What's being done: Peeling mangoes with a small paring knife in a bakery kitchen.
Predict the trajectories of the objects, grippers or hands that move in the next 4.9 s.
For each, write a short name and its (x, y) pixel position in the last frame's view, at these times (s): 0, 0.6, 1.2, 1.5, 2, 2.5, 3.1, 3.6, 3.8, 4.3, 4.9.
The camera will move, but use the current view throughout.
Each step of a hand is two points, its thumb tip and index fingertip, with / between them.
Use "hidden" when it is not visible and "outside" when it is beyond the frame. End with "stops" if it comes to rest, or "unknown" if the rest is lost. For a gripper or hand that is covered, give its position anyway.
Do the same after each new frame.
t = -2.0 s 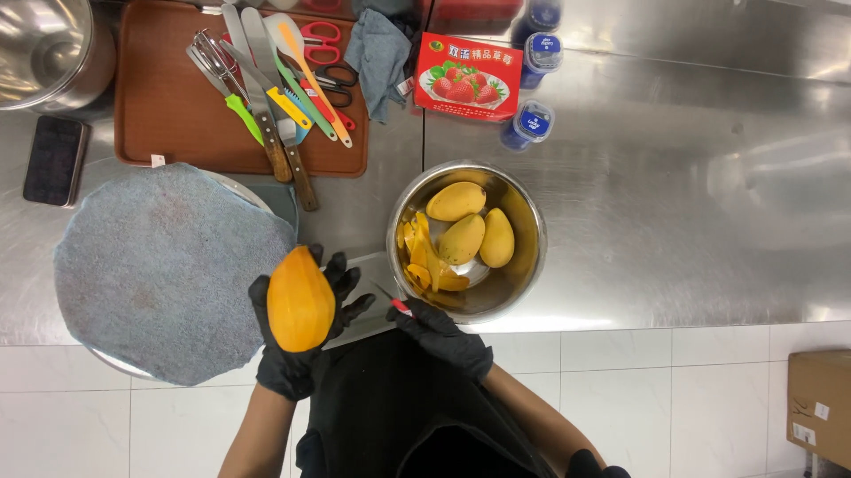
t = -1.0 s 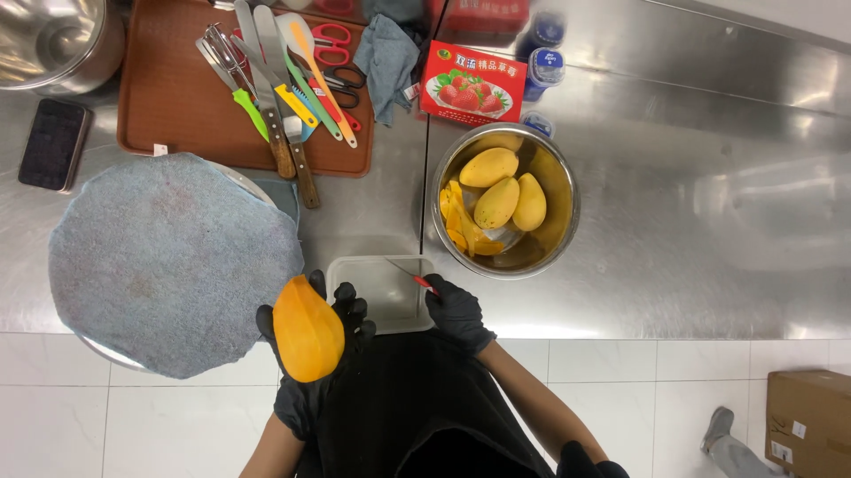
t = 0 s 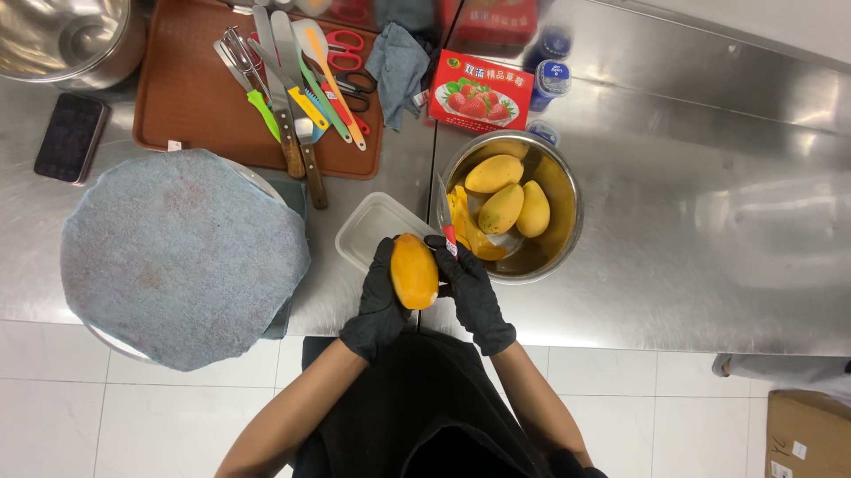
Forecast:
partly peeled mango: (414, 272) (389, 249) (395, 255) (395, 261) (396, 271) (399, 277) (396, 282) (394, 287) (390, 295) (397, 299) (392, 313)
red-handled paring knife: (448, 230) (427, 302) (427, 303) (429, 305) (435, 305) (433, 299) (432, 303) (431, 304) stops
left hand: (388, 240)/(419, 243) (363, 215)/(393, 216) (368, 221)/(398, 218) (367, 224)/(398, 219) (369, 229)/(405, 224) (376, 235)/(412, 234) (363, 241)/(398, 232) (366, 240)/(403, 234) (371, 246)/(410, 244) (376, 252)/(413, 244) (376, 264)/(414, 264)
right hand: (443, 255)/(429, 244) (439, 316)/(436, 288) (438, 317)/(433, 291) (441, 317)/(439, 293) (446, 319)/(449, 291) (441, 314)/(443, 288) (438, 314)/(439, 288) (431, 316)/(437, 287) (440, 317)/(443, 290) (439, 315)/(442, 288) (439, 323)/(443, 293)

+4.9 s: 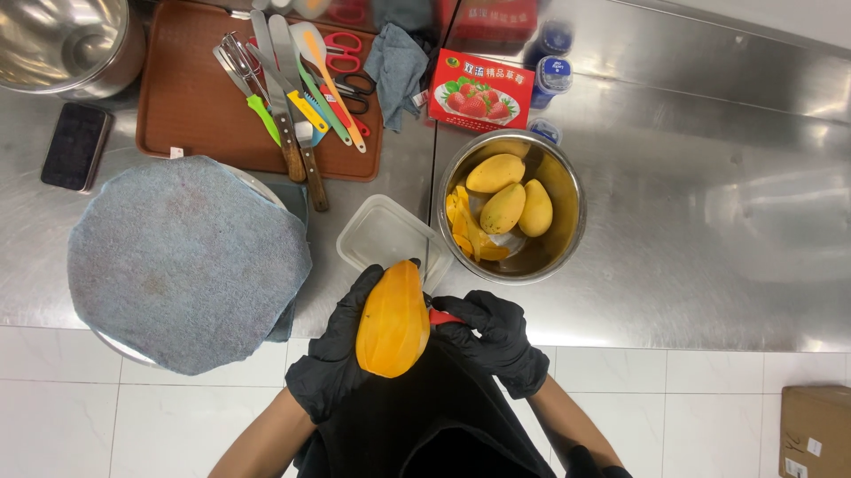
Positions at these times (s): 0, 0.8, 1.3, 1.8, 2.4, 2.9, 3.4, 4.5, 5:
partly peeled mango: (392, 320) (396, 328) (398, 335) (384, 315) (382, 278) (380, 283) (367, 276) (396, 266) (408, 269)
red-handled paring knife: (433, 316) (435, 310) (438, 296) (442, 265) (413, 266) (400, 257) (441, 259) (444, 323) (448, 317)
orange mango slice: hidden hidden hidden hidden hidden (393, 266) (431, 244) stops
left hand: (375, 271)/(414, 270) (381, 277)/(417, 270) (381, 289)/(415, 277) (364, 268)/(398, 260) (369, 250)/(374, 246) (364, 252)/(378, 252) (345, 261)/(369, 229) (372, 234)/(413, 227) (392, 233)/(428, 237)
right hand: (439, 329)/(443, 299) (439, 323)/(442, 293) (448, 311)/(451, 283) (452, 280)/(455, 265) (406, 291)/(412, 264) (390, 289)/(398, 254) (437, 277)/(423, 278) (456, 338)/(453, 298) (462, 324)/(460, 292)

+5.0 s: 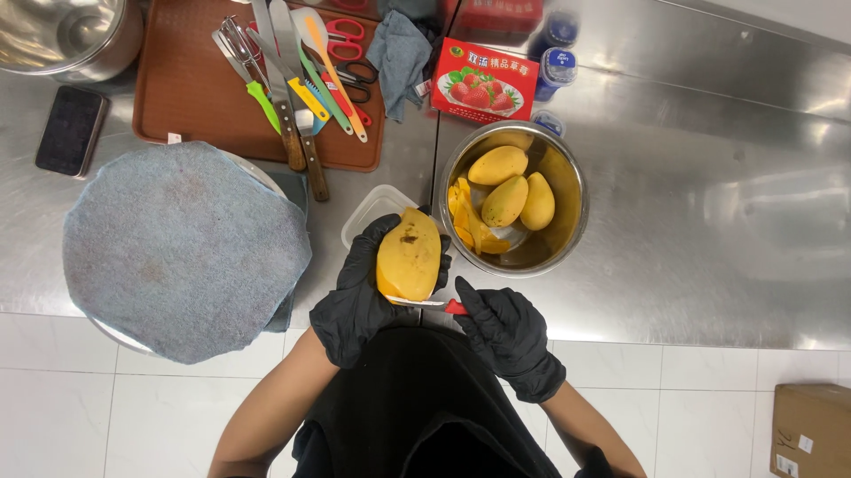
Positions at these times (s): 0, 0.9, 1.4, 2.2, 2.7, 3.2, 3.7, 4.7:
partly peeled mango: (408, 258) (402, 272) (407, 281) (402, 297) (403, 310) (414, 321) (410, 336) (404, 249)
red-handled paring knife: (448, 307) (444, 311) (440, 309) (445, 305) (452, 301) (458, 291) (468, 284) (448, 289)
left hand: (392, 221)/(429, 226) (386, 235)/(418, 231) (392, 244)/(428, 244) (391, 258)/(429, 252) (395, 271)/(421, 256) (417, 287)/(447, 265) (419, 309)/(436, 286) (391, 218)/(417, 197)
right hand: (462, 313)/(460, 281) (455, 325)/(453, 287) (454, 322)/(449, 285) (460, 314)/(455, 278) (467, 312)/(463, 279) (469, 302)/(466, 266) (481, 299)/(479, 264) (457, 300)/(460, 266)

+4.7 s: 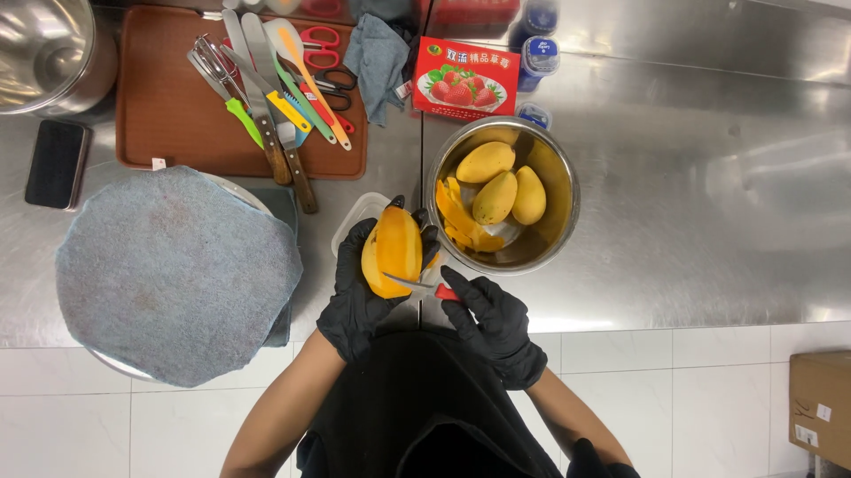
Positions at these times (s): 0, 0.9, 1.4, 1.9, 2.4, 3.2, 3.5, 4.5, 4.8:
partly peeled mango: (392, 254) (397, 271) (398, 283) (406, 299) (427, 292) (436, 236) (426, 239) (427, 269) (427, 275)
red-handled paring knife: (439, 291) (439, 293) (442, 289) (452, 276) (481, 248) (515, 211) (465, 291) (451, 303) (453, 302)
left hand: (376, 224)/(401, 200) (377, 234)/(412, 221) (381, 249)/(417, 239) (395, 260)/(435, 248) (418, 255)/(444, 239) (429, 201)/(446, 200) (413, 202)/(438, 201) (421, 232)/(436, 217) (418, 236)/(434, 220)
right hand: (449, 301)/(449, 268) (450, 298)/(450, 270) (453, 298)/(455, 266) (463, 288)/(465, 257) (467, 272)/(466, 257) (502, 229)/(505, 211) (477, 303)/(479, 268) (466, 315)/(465, 282) (469, 313)/(464, 280)

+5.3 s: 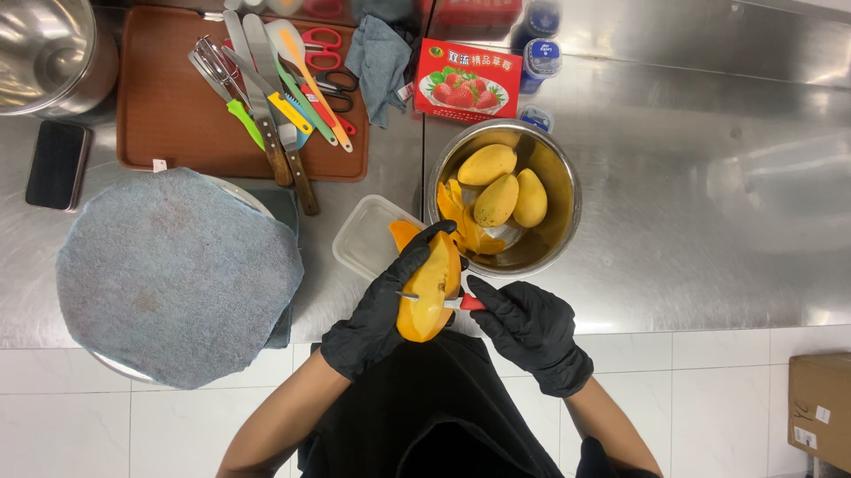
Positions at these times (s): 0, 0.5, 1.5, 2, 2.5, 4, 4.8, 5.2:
partly peeled mango: (428, 289) (432, 297) (434, 315) (446, 290) (422, 252) (446, 287) (458, 250) (447, 248)
red-handled paring knife: (463, 303) (465, 295) (483, 268) (490, 245) (453, 299) (489, 277) (515, 244) (509, 240)
left hand: (422, 248)/(442, 230) (426, 263)/(450, 240) (430, 267)/(452, 243) (443, 254)/(467, 233) (416, 219)/(431, 203) (440, 246)/(463, 229) (457, 208)/(475, 214) (444, 210)/(472, 218)
right hand: (478, 310)/(475, 279) (481, 307)/(480, 275) (494, 280)/(499, 251) (477, 269)/(479, 245) (466, 313)/(465, 275) (497, 297)/(497, 267) (517, 261)/(520, 245) (515, 264)/(515, 246)

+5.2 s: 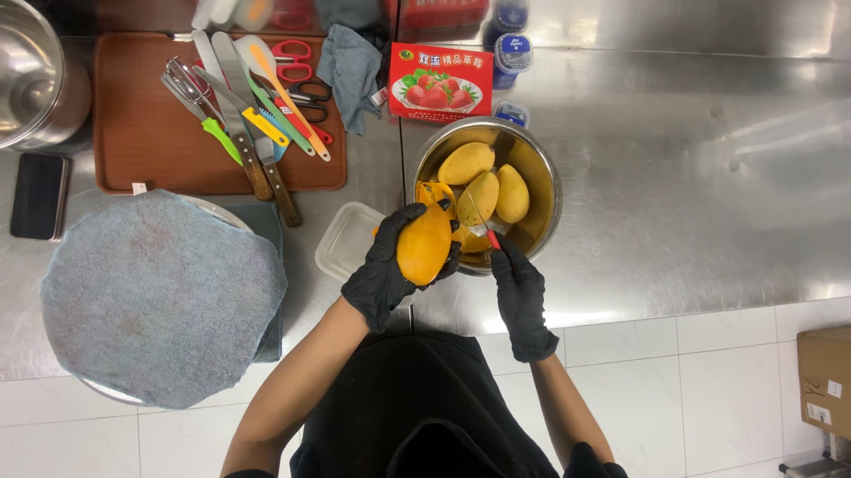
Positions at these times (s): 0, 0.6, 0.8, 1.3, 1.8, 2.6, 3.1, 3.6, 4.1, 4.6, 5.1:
partly peeled mango: (424, 246) (388, 239) (382, 244) (390, 256) (382, 268) (384, 277) (380, 278) (379, 279) (379, 281) (381, 285) (373, 293)
red-handled paring knife: (489, 234) (432, 288) (426, 293) (418, 291) (425, 289) (423, 290) (419, 289) (418, 289) (417, 283) (421, 283) (413, 283)
left hand: (418, 208)/(448, 214) (366, 204)/(396, 194) (364, 203)/(390, 197) (369, 216)/(392, 211) (360, 227)/(383, 202) (360, 237)/(383, 213) (357, 239)/(379, 213) (352, 241)/(372, 215) (350, 242)/(370, 215) (350, 247)/(374, 220) (353, 248)/(382, 235)
right hand: (496, 257)/(496, 239) (450, 301)/(441, 274) (446, 303)/(434, 279) (437, 302)/(429, 279) (445, 296)/(436, 275) (437, 297)/(429, 276) (432, 296)/(422, 275) (429, 294)/(420, 273) (433, 290)/(423, 270) stops

